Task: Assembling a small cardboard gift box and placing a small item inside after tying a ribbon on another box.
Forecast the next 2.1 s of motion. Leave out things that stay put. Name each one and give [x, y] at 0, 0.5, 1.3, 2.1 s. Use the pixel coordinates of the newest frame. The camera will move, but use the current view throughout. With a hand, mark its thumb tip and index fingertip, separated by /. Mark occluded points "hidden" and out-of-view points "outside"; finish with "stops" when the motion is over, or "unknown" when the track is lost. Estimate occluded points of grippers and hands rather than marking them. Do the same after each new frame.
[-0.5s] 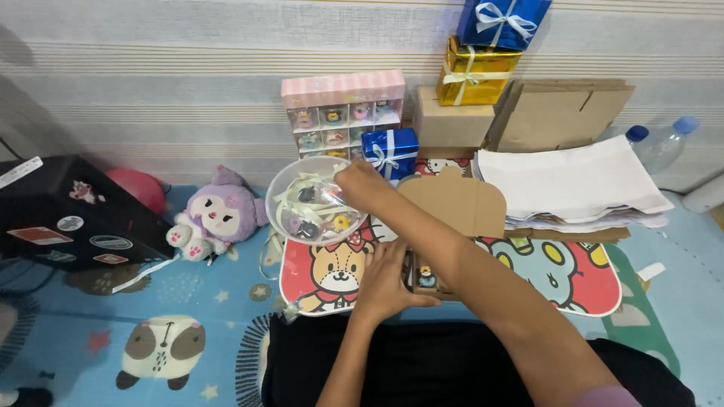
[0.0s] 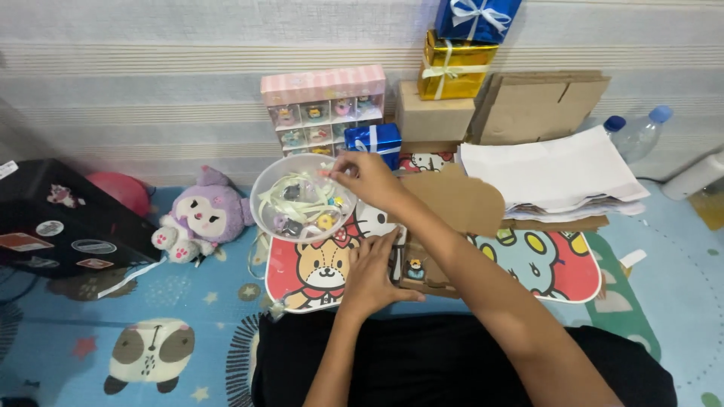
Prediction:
small toy in clear plastic bag: [326, 175] [419, 252] [468, 324] [486, 341]
left hand: [422, 303]/[398, 231] [385, 284]/[382, 262] [468, 342]/[466, 331] [484, 365]/[481, 333]
right hand: [336, 178]/[333, 174] [430, 252]/[440, 212] [475, 307]/[465, 299] [515, 312]/[514, 299]

